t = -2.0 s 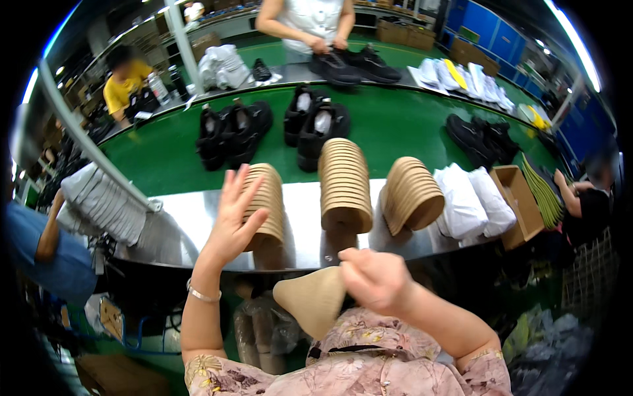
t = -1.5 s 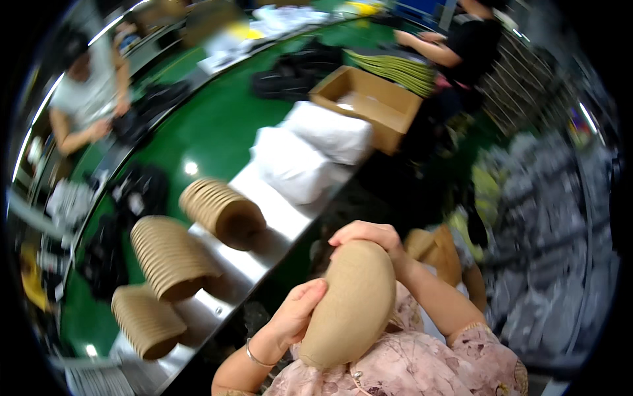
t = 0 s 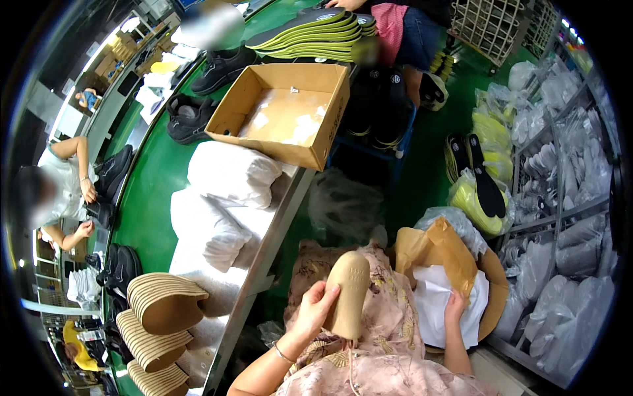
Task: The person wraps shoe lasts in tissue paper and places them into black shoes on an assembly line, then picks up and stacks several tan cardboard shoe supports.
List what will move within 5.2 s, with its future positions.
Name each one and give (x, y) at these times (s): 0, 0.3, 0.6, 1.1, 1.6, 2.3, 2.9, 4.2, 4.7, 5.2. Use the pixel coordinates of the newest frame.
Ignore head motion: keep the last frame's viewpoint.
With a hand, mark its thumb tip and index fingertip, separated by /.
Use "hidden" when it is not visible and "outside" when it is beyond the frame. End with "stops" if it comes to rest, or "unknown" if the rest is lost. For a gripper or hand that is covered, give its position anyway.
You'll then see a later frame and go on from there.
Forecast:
tan cardboard shoe support: (346, 294) (337, 276) (321, 270) (338, 257) (347, 264) (314, 259) (298, 267) (269, 257) hidden hidden
white tissue paper sheet: (440, 302) (434, 278) (381, 272) (369, 273) (368, 298) (359, 294) (343, 295) (310, 320) (317, 330) (318, 335)
left hand: (336, 288)/(340, 288) (333, 284)/(329, 261) (329, 277)/(328, 273) (343, 279)/(349, 276) (355, 283)/(360, 285) (318, 279)/(324, 281) (301, 289)/(306, 292) (284, 295)/(294, 276) (291, 309)/(297, 284) (293, 300)/(303, 280)
right hand: (449, 296)/(449, 292) (460, 276)/(457, 269) (417, 254)/(411, 252) (394, 254)/(391, 254) (366, 286)/(370, 279) (478, 297)/(482, 292) (395, 289)/(405, 254) (302, 292)/(295, 272) (297, 304)/(271, 273) (291, 302)/(275, 249)

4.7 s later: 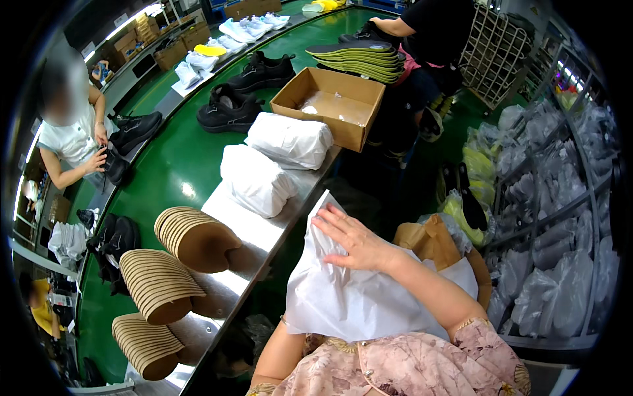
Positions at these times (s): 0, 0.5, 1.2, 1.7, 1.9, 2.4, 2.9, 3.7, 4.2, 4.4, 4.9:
tan cardboard shoe support: hidden hidden (354, 207) (313, 227) (322, 233) (320, 223) (309, 217) (292, 183) (291, 152) (301, 149) (274, 148)
white tissue paper sheet: (346, 282) (345, 291) (395, 225) (319, 233) (325, 239) (323, 234) (320, 226) (295, 183) (291, 152) (301, 149) (274, 148)
left hand: (326, 259)/(330, 241) (323, 256)/(333, 241) (316, 252)/(315, 225) (301, 242)/(309, 220) (291, 244)/(320, 223) (281, 236)/(324, 207) (281, 199)/(312, 190) (271, 182)/(302, 163) (292, 172)/(310, 143) (281, 171)/(336, 133) (276, 166)/(298, 141)
right hand: (329, 258)/(315, 222) (324, 256)/(322, 201) (340, 208)/(336, 166) (341, 235)/(351, 200) (356, 228)/(350, 225) (354, 220)/(331, 224) (376, 214)/(361, 195) (346, 213)/(344, 203) (359, 174)/(347, 158) (370, 179)/(350, 137) (364, 186)/(373, 165)

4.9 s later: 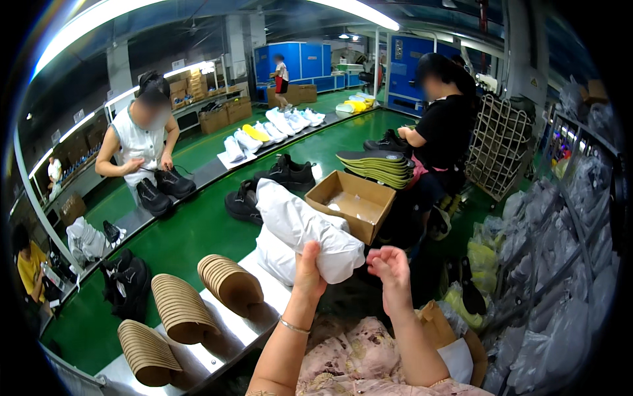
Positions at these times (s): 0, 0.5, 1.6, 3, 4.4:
tan cardboard shoe support: (309, 230) (348, 204) (322, 156) hidden hidden
white tissue paper sheet: (309, 230) (348, 204) (322, 156) (283, 192) hidden
black sneaker: (288, 173) (288, 173) (280, 186) (270, 186) (269, 184)
left hand: (311, 241)/(325, 228) (313, 205)/(300, 198) (285, 175)/(272, 185) (274, 179)/(273, 180) (273, 101)/(261, 101)
right hand: (369, 263)/(377, 250) (353, 236)/(380, 213) (323, 158)/(331, 156) (286, 195)/(289, 189) (344, 208)/(341, 207)

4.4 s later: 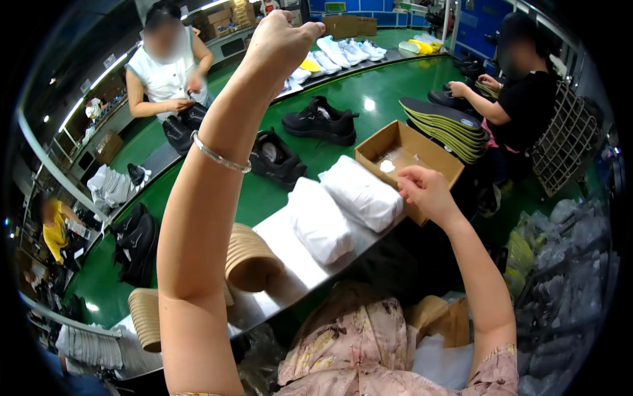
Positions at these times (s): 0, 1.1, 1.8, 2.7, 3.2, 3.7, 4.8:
tan cardboard shoe support: (257, 271) (260, 261) (302, 296) (378, 337) (377, 334) (387, 321) (362, 294)
white tissue paper sheet: hidden hidden hidden (439, 377) (440, 375) (450, 344) (379, 322)
left hand: (320, 23)/(303, 23) (255, 226)/(262, 217) (233, 233)/(231, 213) (365, 313)/(367, 316) (363, 311)/(363, 315) (374, 311)/(374, 306) (350, 303)/(352, 303)
right hand: (403, 181)/(399, 177) (235, 261)/(247, 258) (337, 285)/(335, 288) (412, 366)/(420, 364) (410, 359)/(414, 355) (418, 347)/(421, 345) (364, 324)/(364, 300)

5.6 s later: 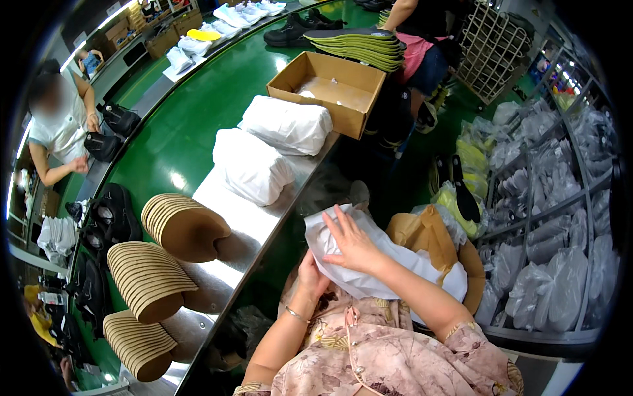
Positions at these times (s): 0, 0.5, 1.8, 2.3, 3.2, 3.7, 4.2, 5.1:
tan cardboard shoe support: (331, 243) (333, 241) (337, 217) (338, 202) (311, 184) (321, 189) (287, 205) (244, 168)
white tissue paper sheet: (356, 252) (347, 251) (346, 235) (345, 210) (314, 186) (322, 192) (284, 208) (238, 173)
left hand: (314, 243)/(325, 231) (312, 241)/(324, 235) (310, 215)/(339, 200) (320, 197)/(344, 189) (280, 186)/(314, 162) (287, 201)/(343, 165) (283, 223)/(292, 196) (196, 220)/(166, 189)
right hand: (326, 259)/(327, 212) (331, 257)/(343, 203) (367, 187)/(349, 193) (372, 242)/(364, 192) (360, 199)/(359, 196) (382, 226)/(356, 192) (356, 225)/(336, 205) (277, 199)/(280, 158)

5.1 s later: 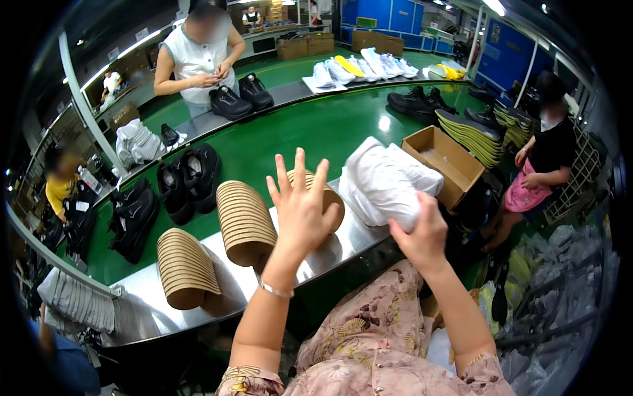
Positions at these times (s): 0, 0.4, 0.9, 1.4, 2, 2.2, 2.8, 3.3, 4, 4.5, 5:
tan cardboard shoe support: (388, 188) (342, 206) hidden hidden hidden hidden hidden hidden hidden hidden hidden
white tissue paper sheet: (388, 188) (342, 205) (345, 222) stops
tan cardboard shoe support: (190, 294) (190, 294) (190, 294) (185, 293) (245, 328) (333, 341) (407, 294) (393, 293) (410, 289) (415, 236) hidden
white tissue paper sheet: hidden hidden hidden hidden hidden hidden (444, 368) (444, 368) (449, 341) (465, 264) (435, 274)
left hand: (326, 205)/(322, 169) (293, 210)/(310, 188) (279, 245)/(269, 195) (193, 267)/(194, 249) (173, 263)/(168, 238) (247, 288)/(272, 272) (404, 270)/(412, 280) (393, 269)/(397, 278) (409, 280)/(410, 280) (408, 251)/(413, 248) (398, 269)/(404, 259)
right hand: (396, 221)/(418, 193) (345, 232)/(362, 208) (352, 236)/(361, 219) (194, 286)/(192, 282) (274, 319)/(277, 317) (361, 291)/(363, 284) (466, 330)/(465, 328) (416, 358)/(428, 352) (460, 343)/(459, 338) (458, 291)/(458, 281) (401, 276)/(399, 272)

